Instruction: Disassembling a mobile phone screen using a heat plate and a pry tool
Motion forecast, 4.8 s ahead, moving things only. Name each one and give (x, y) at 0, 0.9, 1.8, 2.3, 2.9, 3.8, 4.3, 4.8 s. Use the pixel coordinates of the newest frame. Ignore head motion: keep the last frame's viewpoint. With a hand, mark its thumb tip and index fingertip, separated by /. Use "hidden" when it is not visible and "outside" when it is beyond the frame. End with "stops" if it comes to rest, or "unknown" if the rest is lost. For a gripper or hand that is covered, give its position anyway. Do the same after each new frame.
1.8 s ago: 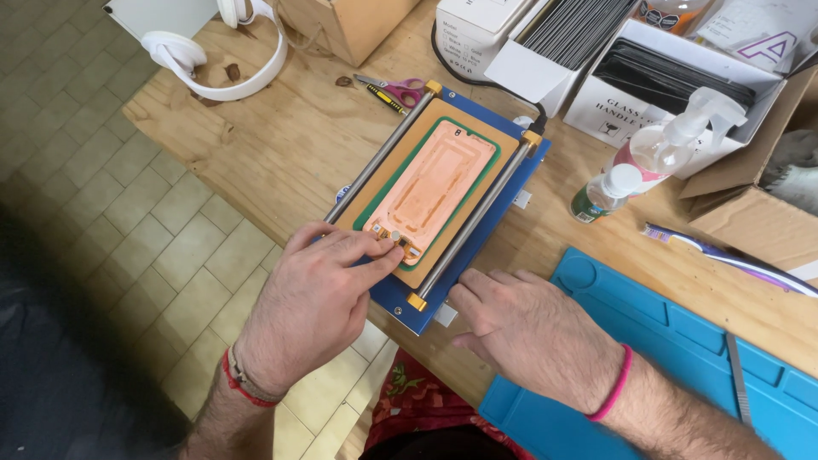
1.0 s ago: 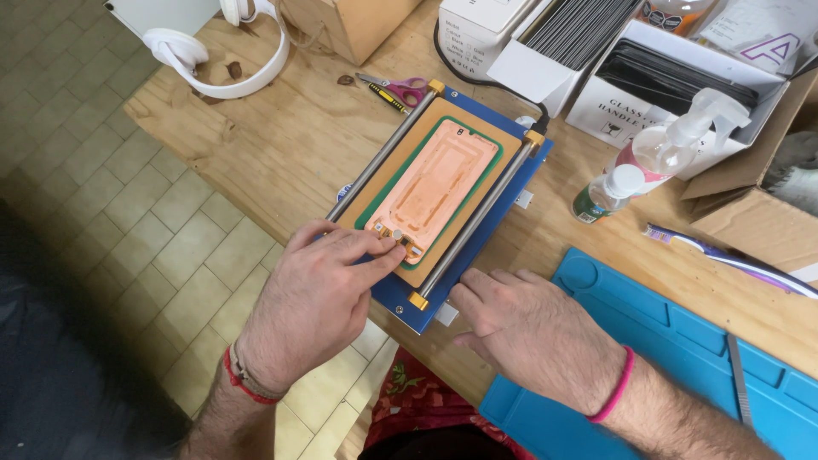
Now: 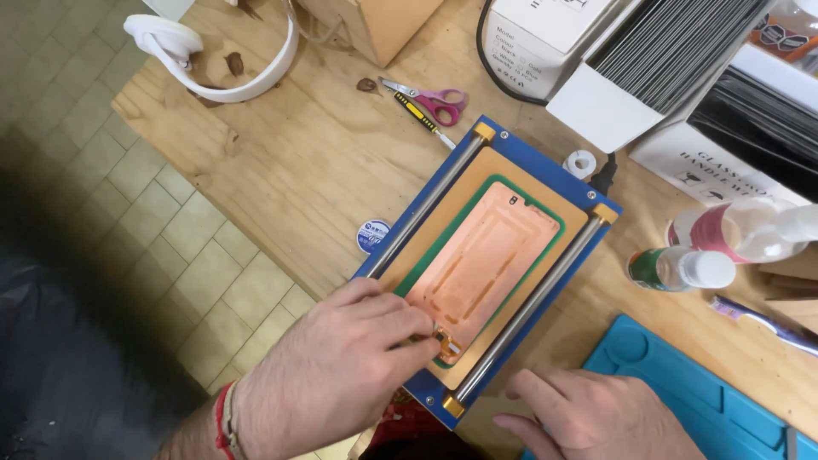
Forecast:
copper-backed phone screen: (483, 270) (476, 283) (485, 281) (485, 283) (484, 284) (483, 284) (484, 287) (477, 278)
left hand: (399, 359)/(429, 354) (408, 375)/(446, 354) (405, 380)/(449, 357) (405, 382)/(447, 360) (403, 386)/(447, 363) (398, 388)/(445, 363) (400, 390)/(446, 365) (362, 336)/(411, 303)
right hand: (500, 416)/(532, 407) (525, 364)/(519, 364) (527, 357)/(527, 356) (533, 354)/(533, 355) (542, 345)/(542, 345) (553, 334)/(553, 327) (558, 336)/(567, 319) (486, 369)/(468, 326)

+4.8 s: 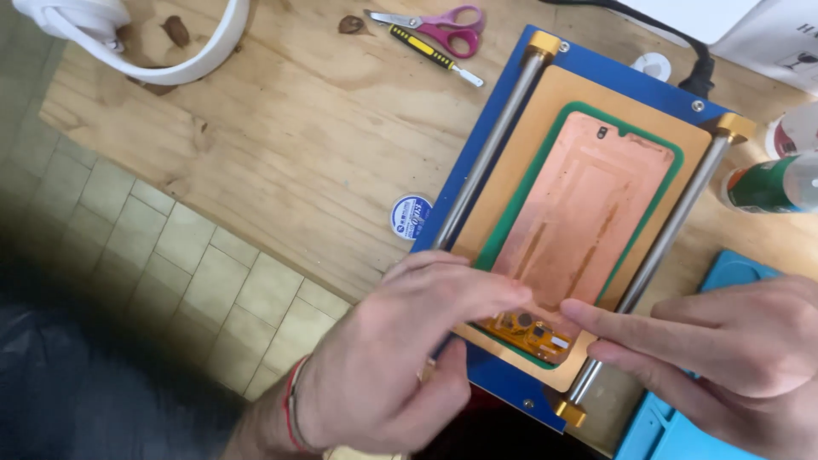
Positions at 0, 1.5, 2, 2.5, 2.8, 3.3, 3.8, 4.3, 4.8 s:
copper-backed phone screen: (578, 235) (605, 235) (594, 232) (578, 232) (572, 234) (565, 233) stops
small round spool of cutting wire: (412, 217) (290, 257) (304, 230) (314, 218) (343, 213) (361, 206) (328, 238) (331, 257) (330, 246)
left hand: (441, 345)/(505, 290) (299, 265)/(304, 247) (291, 221)/(301, 198) (306, 211)/(317, 186) (356, 207)/(340, 178) (379, 202)/(363, 169) (316, 239)/(334, 208) (327, 267)/(333, 233) (329, 249)/(333, 216)
right hand: (600, 348)/(565, 299) (621, 344)/(593, 296) (601, 348)/(580, 292) (574, 346)/(570, 298) (542, 316)/(585, 323) (539, 321)/(493, 309) (494, 324)/(482, 289) (510, 341)/(503, 303) (501, 324)/(489, 295)

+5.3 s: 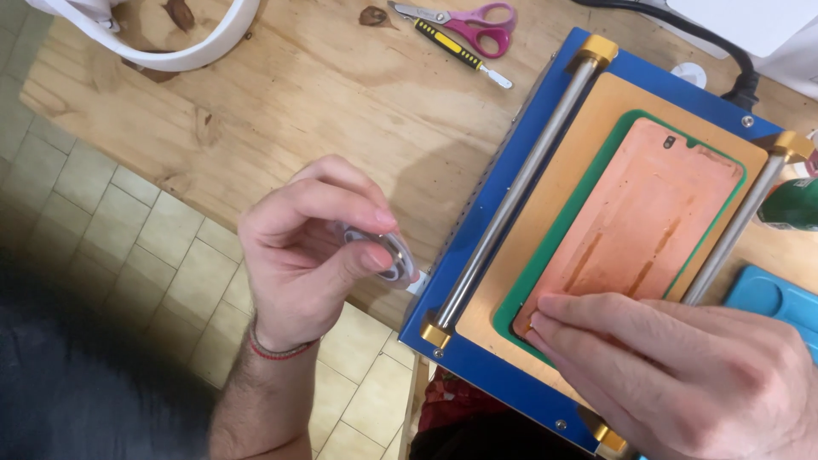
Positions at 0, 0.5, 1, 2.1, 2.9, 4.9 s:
small round spool of cutting wire: (385, 252) (443, 172) (464, 158) (425, 169) (485, 147) (448, 111)
left hand: (390, 255)/(384, 224) (479, 167)/(471, 138) (504, 143)/(495, 130) (457, 154)/(447, 136) (531, 131)/(525, 118) (478, 85)/(474, 87)
right hand: (546, 346)/(538, 330) (551, 349)/(539, 331) (554, 354)/(543, 335) (535, 322)/(547, 291) (531, 325)/(551, 289) unknown

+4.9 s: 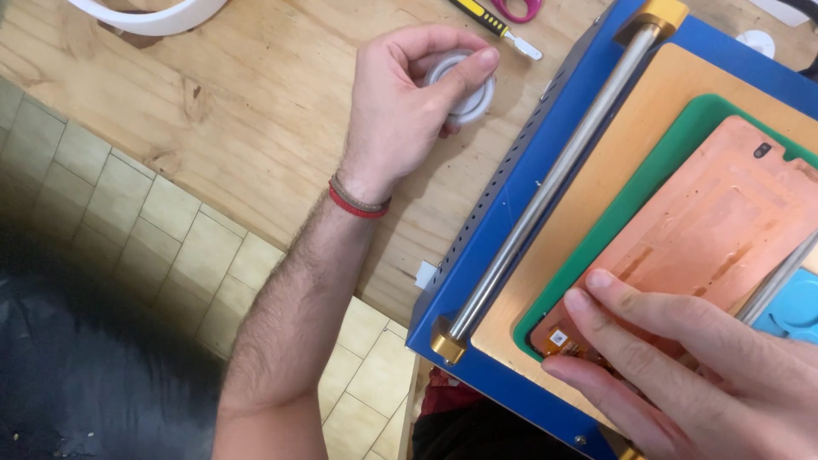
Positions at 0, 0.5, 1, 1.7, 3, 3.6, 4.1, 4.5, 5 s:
copper-backed phone screen: hidden hidden (684, 266) (676, 276) (663, 254) (659, 259) stops
small round spool of cutting wire: (460, 87) (455, 44) (463, 40) (437, 55) (353, 128) (352, 148) (360, 179) (370, 185) (415, 204)
green rubber mat: (676, 253) (676, 253) (676, 253) (676, 253) (649, 249) (644, 255) stops
left hand: (497, 56)/(491, 58) (495, 3)/(504, 15) (497, 4)/(489, 6) (471, 25)/(463, 18) (350, 108)/(329, 87) (336, 143)/(328, 127) (359, 166)/(356, 155) (386, 164)/(392, 165) (429, 151)/(417, 162)

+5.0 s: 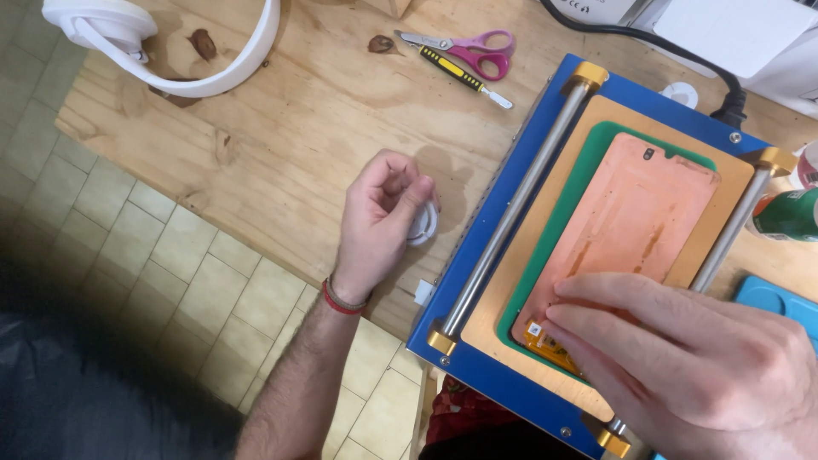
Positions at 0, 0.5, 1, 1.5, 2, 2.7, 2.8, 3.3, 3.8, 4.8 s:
copper-backed phone screen: (616, 253) (619, 254) (621, 252) (614, 249) (612, 250) (614, 247) (614, 246) (619, 253) (718, 296) outside
small round spool of cutting wire: (419, 222) (422, 204) (406, 215) (386, 227) (398, 207) (462, 184) (467, 178) (448, 162) (394, 223) outside
left hand: (429, 177)/(420, 187) (453, 184)/(421, 214) (464, 164)/(438, 194) (395, 190)/(402, 222) (412, 199)/(410, 183) (478, 168)/(478, 154) (483, 163)/(482, 148) (472, 151)/(463, 133) (408, 194)/(380, 151) outside
right hand: (551, 329)/(553, 312) (550, 332)/(553, 310) (576, 344)/(553, 313) (579, 351)/(558, 322) (570, 349)/(568, 326) (578, 354)/(549, 329) (580, 357)/(550, 331) (565, 344)/(557, 335) (790, 386)/(764, 335) outside

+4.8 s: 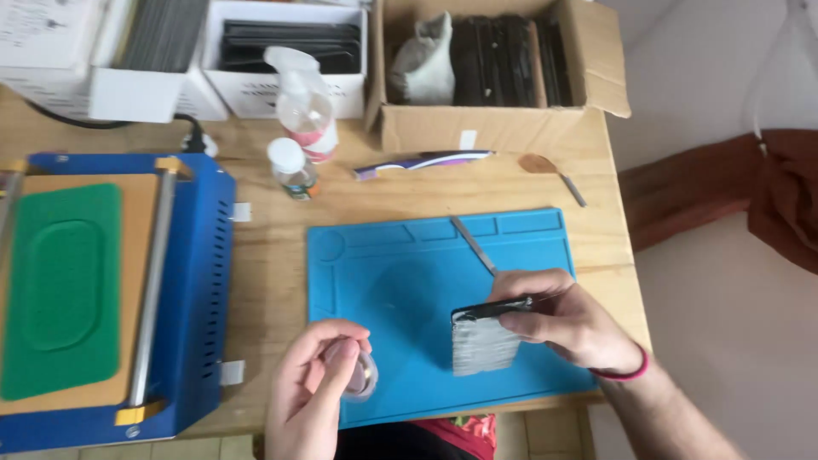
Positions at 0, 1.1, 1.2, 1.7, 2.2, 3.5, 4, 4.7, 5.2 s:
copper-backed phone screen: (487, 336) (482, 299) (467, 301) (445, 305) (442, 297) stops
small round spool of cutting wire: (354, 373) (377, 311) hidden hidden hidden hidden hidden hidden hidden
left hand: (346, 345)/(362, 338) (490, 294)/(489, 287) (478, 291)/(473, 295) (460, 270)/(458, 282) (455, 266)/(453, 281) (454, 269)/(453, 281) stops
right hand: (503, 322)/(493, 325) (505, 289)/(500, 271) (503, 284)/(504, 270) (489, 282)/(489, 274) (490, 286)/(487, 306) (497, 321)/(490, 340) (494, 327)/(490, 346) (497, 345)/(491, 363) (500, 351)/(497, 371)

